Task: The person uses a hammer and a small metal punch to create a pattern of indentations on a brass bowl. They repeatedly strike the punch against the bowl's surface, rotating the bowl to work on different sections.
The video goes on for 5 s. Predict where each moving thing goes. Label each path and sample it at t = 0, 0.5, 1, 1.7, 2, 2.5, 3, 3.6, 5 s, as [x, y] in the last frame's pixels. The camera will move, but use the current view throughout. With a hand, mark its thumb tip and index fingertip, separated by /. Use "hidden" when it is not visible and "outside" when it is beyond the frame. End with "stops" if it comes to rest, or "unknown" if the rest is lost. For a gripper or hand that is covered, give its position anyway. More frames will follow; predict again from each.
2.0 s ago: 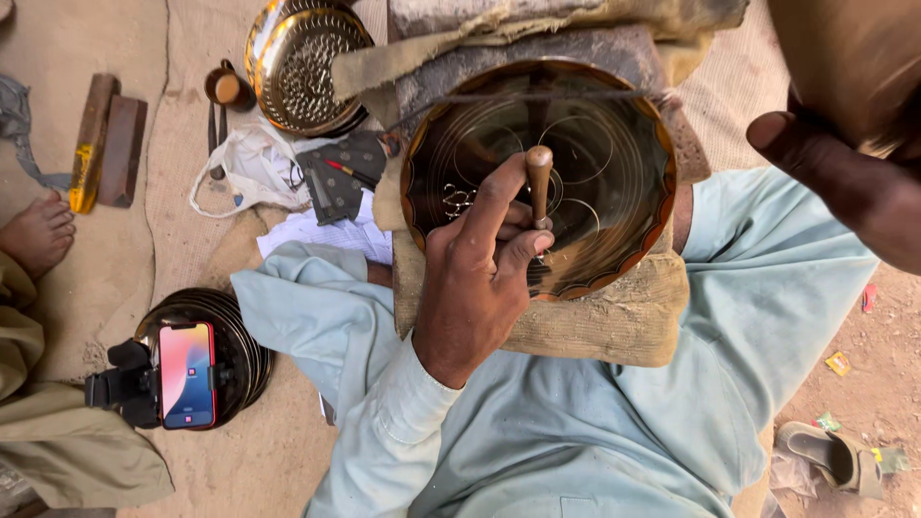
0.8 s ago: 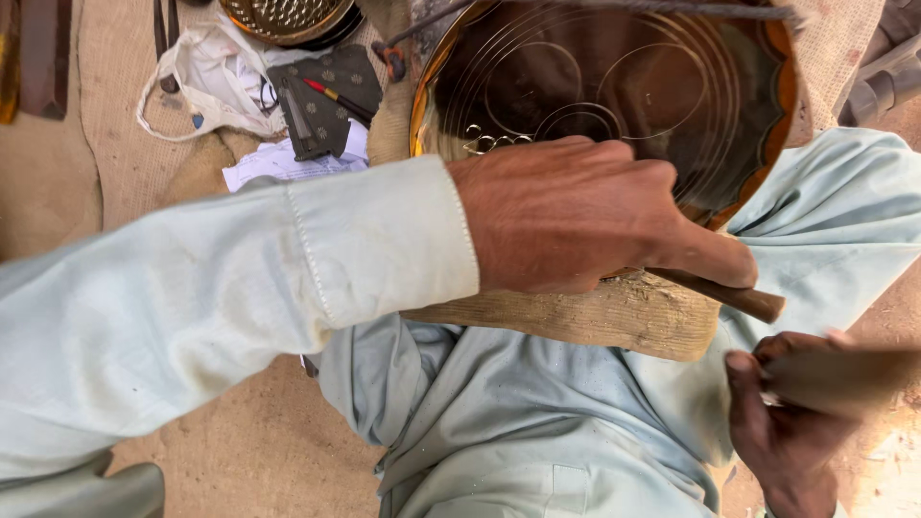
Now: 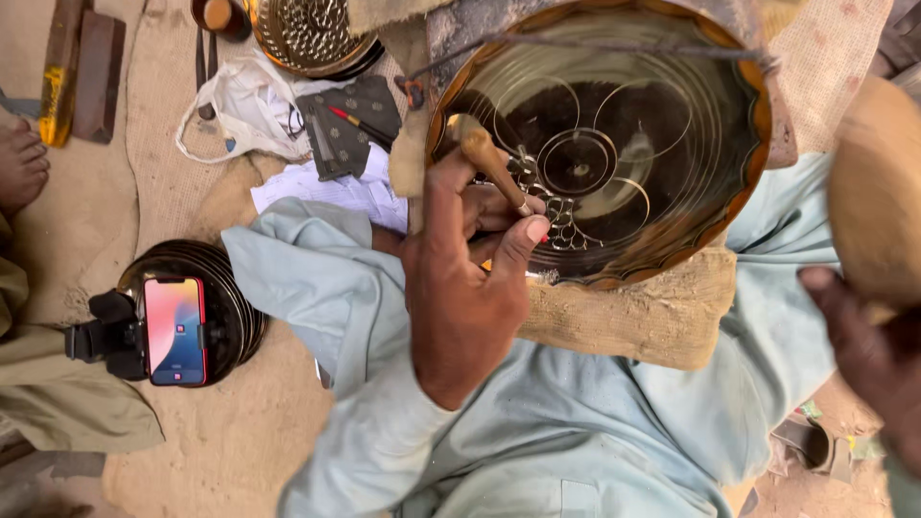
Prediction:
small metal punch with wooden handle: [497, 170] [503, 172] [611, 166] [543, 146] [508, 162] [400, 149] [653, 150] [716, 188] [579, 136]
flat wooden mallet: [878, 194] [655, 55] [916, 65] outside [672, 67] [815, 20] [820, 146] outside [779, 45]
left hand: [552, 209]/[491, 137] [546, 203]/[486, 149] [563, 209]/[624, 114] [543, 203]/[537, 104] [529, 196]/[494, 137] [441, 200]/[385, 126] [621, 189]/[690, 89] [636, 202]/[788, 156] [601, 153]/[571, 81]
right hand: [812, 261]/[843, 233] [801, 164]/[833, 126] [822, 241]/[864, 210] [862, 124]/[871, 65] outside [725, 159]/[764, 126] [749, 246]/[798, 221] [832, 267]/[889, 266] outside

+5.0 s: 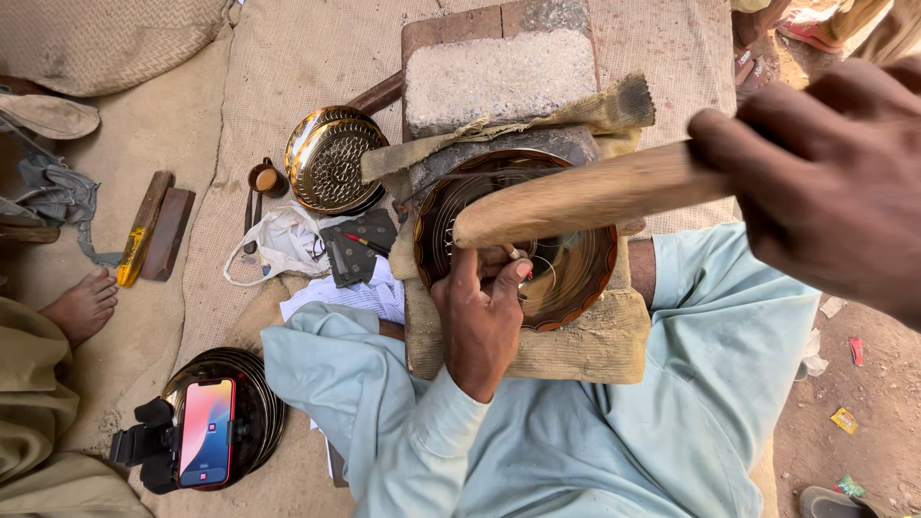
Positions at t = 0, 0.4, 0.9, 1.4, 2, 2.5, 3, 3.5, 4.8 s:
small metal punch with wooden handle: [511, 252] [597, 272] [606, 331] [611, 309] [537, 235] [484, 252] [532, 234] [545, 229] [614, 292]
flat wooden mallet: [604, 191] [731, 276] [693, 371] [753, 342] [680, 152] [552, 190] [614, 175] [625, 190] [703, 358]
left hand: [528, 261]/[499, 220] [543, 282]/[612, 248] [559, 305]/[615, 328] [549, 285]/[633, 299] [515, 266]/[534, 209] [511, 267]/[477, 235] [535, 265]/[530, 204] [538, 263]/[542, 202] [547, 272]/[642, 279]
right hand: [742, 183]/[704, 131] [737, 278]/[764, 244] [679, 323]/[728, 321] [699, 307]/[765, 278] [695, 229]/[714, 149] [655, 203]/[594, 143] [702, 201]/[734, 174] [707, 240]/[706, 210] [654, 397]/[704, 388]

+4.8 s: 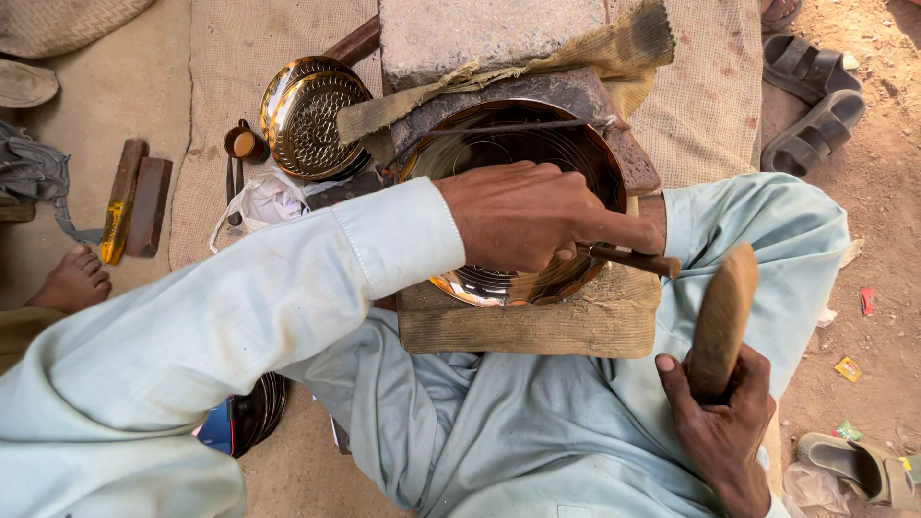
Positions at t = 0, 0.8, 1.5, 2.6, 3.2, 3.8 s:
small metal punch with wooden handle: [630, 259] [611, 207] [531, 180] [521, 177] [612, 205] [635, 290]
flat wooden mallet: [722, 319] [788, 213] [592, 126] [572, 52] [810, 184] [741, 343]
left hand: [553, 239]/[663, 244] [557, 224]/[637, 167] [534, 214]/[519, 154] [548, 213]/[513, 150] [567, 228]/[625, 169] [563, 257]/[660, 287]
right hand: [668, 362]/[722, 350] [738, 305]/[783, 259] [739, 173]/[714, 78] [739, 139]/[727, 78] [752, 243]/[789, 218] [709, 274]/[753, 282]

